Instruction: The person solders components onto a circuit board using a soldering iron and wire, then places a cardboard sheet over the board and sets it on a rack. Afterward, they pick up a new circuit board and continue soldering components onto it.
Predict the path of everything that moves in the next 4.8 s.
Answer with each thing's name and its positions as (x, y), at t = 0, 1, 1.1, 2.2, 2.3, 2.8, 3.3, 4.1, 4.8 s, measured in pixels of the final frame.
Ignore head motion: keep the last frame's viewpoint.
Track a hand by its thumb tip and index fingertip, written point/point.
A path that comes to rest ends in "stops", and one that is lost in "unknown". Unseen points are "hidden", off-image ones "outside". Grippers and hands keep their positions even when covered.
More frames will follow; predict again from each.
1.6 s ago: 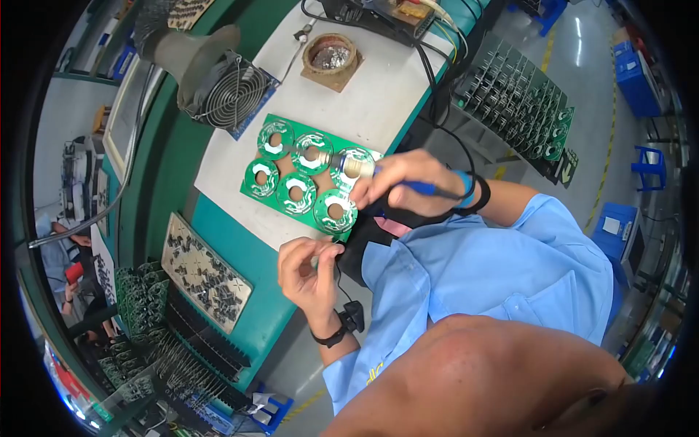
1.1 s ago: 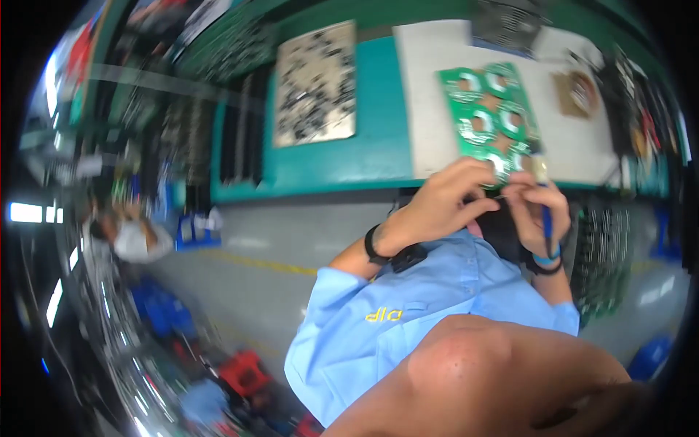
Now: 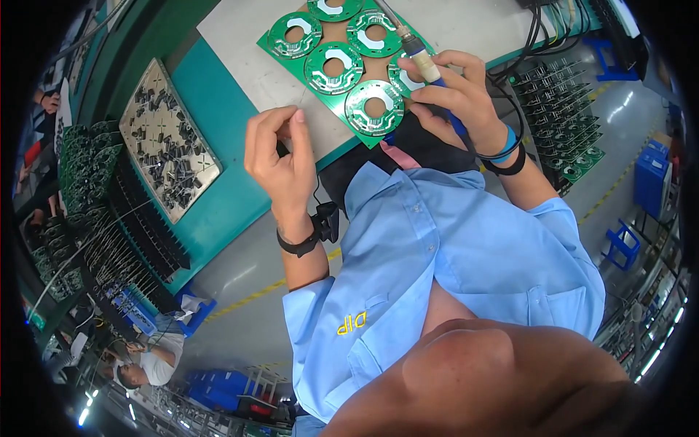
green circuit board panel with six rings: (354, 51) (338, 41) stops
blue-handled soldering iron: (430, 72) (472, 88) (474, 91) (465, 100) (464, 98) (464, 96) (472, 112) (467, 109) (464, 111)
thin solder wire: (126, 215) (138, 207) (139, 208) (240, 101) (240, 101) (243, 103) (260, 121) stops
left hand: (300, 110)/(295, 108) (352, 119)/(348, 115) (354, 120)/(351, 116) (352, 115)/(348, 116) (353, 114)/(348, 116) (354, 118)/(349, 117) (357, 118)/(356, 115) (362, 116)/(361, 112) (365, 112)/(363, 109)
right hand: (419, 104)/(418, 93) (498, 133)/(472, 92) (500, 137)/(475, 96) (481, 112)/(472, 101) (480, 109)/(471, 100) (485, 109)/(474, 97) (485, 114)/(484, 102) (479, 111)/(476, 100) (477, 112)/(476, 101)

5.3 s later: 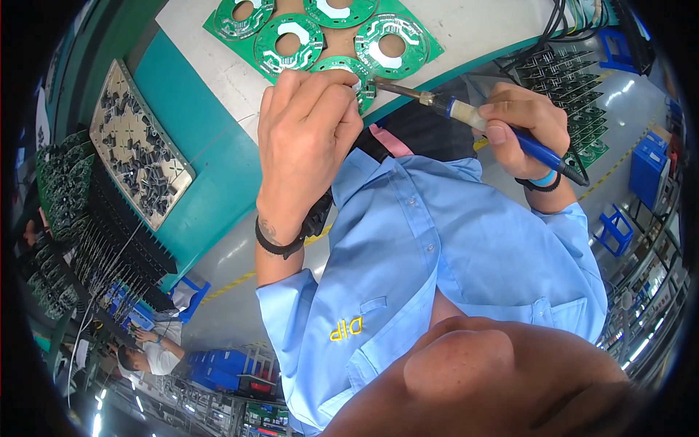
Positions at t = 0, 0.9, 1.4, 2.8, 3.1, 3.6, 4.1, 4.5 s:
blue-handled soldering iron: (471, 116) (543, 23) (478, 108) (472, 130) (518, 48) (508, 72) (466, 93) (458, 96)
thin solder wire: (229, 128) (223, 123) (213, 97) (219, 108) (213, 118) (223, 122) (227, 110) (227, 111)
left hand: (349, 105)/(348, 101) (334, 94)/(334, 86) (337, 90)/(346, 79) (342, 93)/(351, 79) (337, 86)/(341, 76) (328, 85)/(322, 77) (339, 78)/(338, 71) (338, 76)/(338, 71)
right hand: (489, 122)/(488, 110) (545, 33)/(539, 8) (497, 128)/(488, 110) (485, 141)/(483, 127) (527, 74)/(529, 58) (527, 85)/(528, 60) (478, 108)/(476, 87) (468, 110)/(466, 91)

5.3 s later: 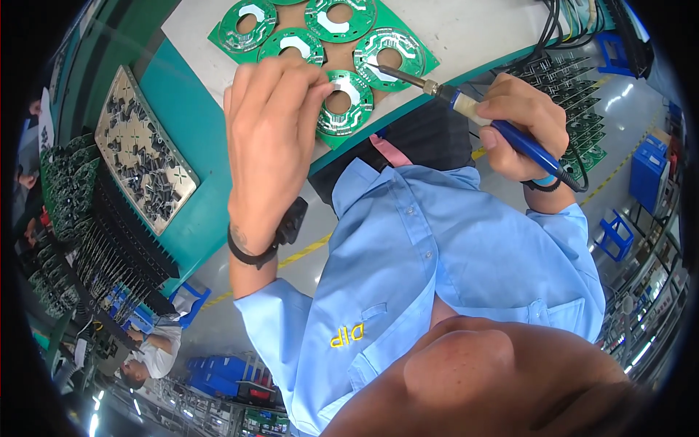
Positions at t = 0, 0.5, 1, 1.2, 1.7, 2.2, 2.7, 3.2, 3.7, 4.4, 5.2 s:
blue-handled soldering iron: (470, 108) (454, 113) (448, 113) (448, 114) (477, 101) (462, 95) (460, 97) (513, 25) (508, 32) (417, 79) (418, 74)
thin solder wire: (202, 96) (199, 59) (201, 50) (194, 72) (204, 73) (207, 78) (207, 77) (170, 92) (167, 99) (178, 101) (184, 96)
left hand: (322, 85)/(312, 78) (335, 68)/(329, 59) (339, 70)/(330, 59) (331, 65)/(316, 56) (332, 66)/(320, 60) (334, 74)/(331, 66) (335, 74)/(333, 66) (293, 65)/(277, 59) (286, 81)/(280, 76) (295, 75)/(289, 70) (300, 70)/(295, 63)
right hand: (483, 125)/(482, 105) (464, 133)/(459, 120) (460, 132)/(452, 122) (459, 132)/(451, 122) (489, 119)/(487, 97) (478, 108)/(470, 85) (476, 109)/(468, 89) (507, 46)/(504, 31) (511, 60)/(512, 32) (432, 92)/(425, 67) (433, 89)/(423, 64)

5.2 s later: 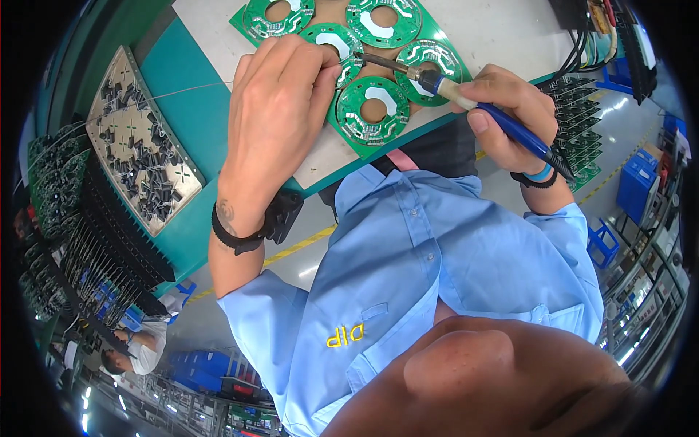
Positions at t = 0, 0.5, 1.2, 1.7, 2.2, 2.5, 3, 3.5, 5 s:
blue-handled soldering iron: (457, 93) (456, 88) (458, 85) (457, 85) (458, 89) (473, 95) (554, 48) (489, 91) (468, 100)
thin solder wire: (197, 86) (198, 83) (200, 77) (200, 82) (200, 79) (191, 91) (193, 95) hidden (188, 74)
right hand: (469, 110)/(463, 83) (470, 106)/(462, 80) (467, 104)/(461, 78) (466, 105)/(460, 79) (471, 109)/(464, 81) (486, 112)/(477, 85) (553, 62)/(560, 40) (496, 108)/(490, 80) (478, 119)/(472, 100)

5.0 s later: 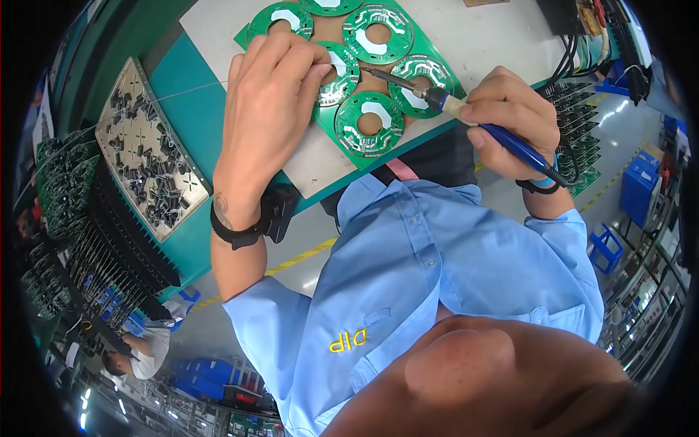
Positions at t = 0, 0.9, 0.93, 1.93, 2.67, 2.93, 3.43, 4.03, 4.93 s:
blue-handled soldering iron: (460, 110) (446, 109) (446, 109) (450, 104) (465, 105) (472, 91) (464, 58) (454, 85) (450, 82)
thin solder wire: (197, 87) (198, 85) (198, 85) (206, 82) (198, 103) (197, 103) (180, 107) (200, 94) (199, 96)
left hand: (321, 69)/(319, 61) (326, 67)/(322, 59) (326, 68)/(321, 59) (331, 68)/(330, 60) (324, 65)/(309, 58) (318, 63)/(310, 55) (290, 54)/(281, 48) (327, 64)/(322, 62) (324, 61)/(317, 57)
right hand: (470, 129)/(462, 110) (455, 126)/(450, 109) (455, 126)/(449, 109) (463, 121)/(454, 105) (475, 120)/(468, 100) (483, 101)/(479, 81) (477, 82)/(464, 55) (466, 102)/(456, 77) (463, 101)/(451, 76)

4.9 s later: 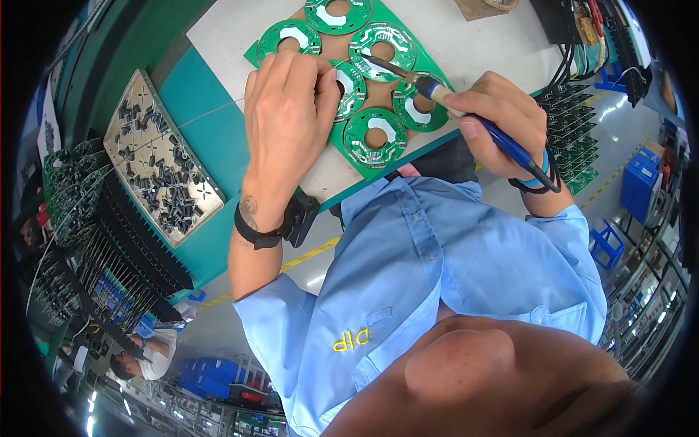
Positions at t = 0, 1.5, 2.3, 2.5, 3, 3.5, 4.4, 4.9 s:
blue-handled soldering iron: (450, 99) (518, 62) (457, 118) (444, 116) (432, 108) (429, 109) (465, 88) (449, 87)
thin solder wire: (212, 111) (191, 110) (200, 80) (200, 75) (201, 76) (203, 72) (205, 91) (210, 86)
left hand: (331, 76)/(324, 74) (300, 62)/(298, 61) (319, 65)/(316, 59) (315, 66)/(315, 56) (320, 65)/(321, 54) (324, 64)/(325, 53) (324, 61)/(312, 56) (327, 65)/(325, 59)
right hand: (462, 117)/(450, 94) (517, 83)/(510, 61) (469, 136)/(464, 118) (461, 135)/(449, 119) (447, 129)/(435, 113) (442, 131)/(430, 115) (478, 103)/(466, 82) (460, 95)/(450, 77)

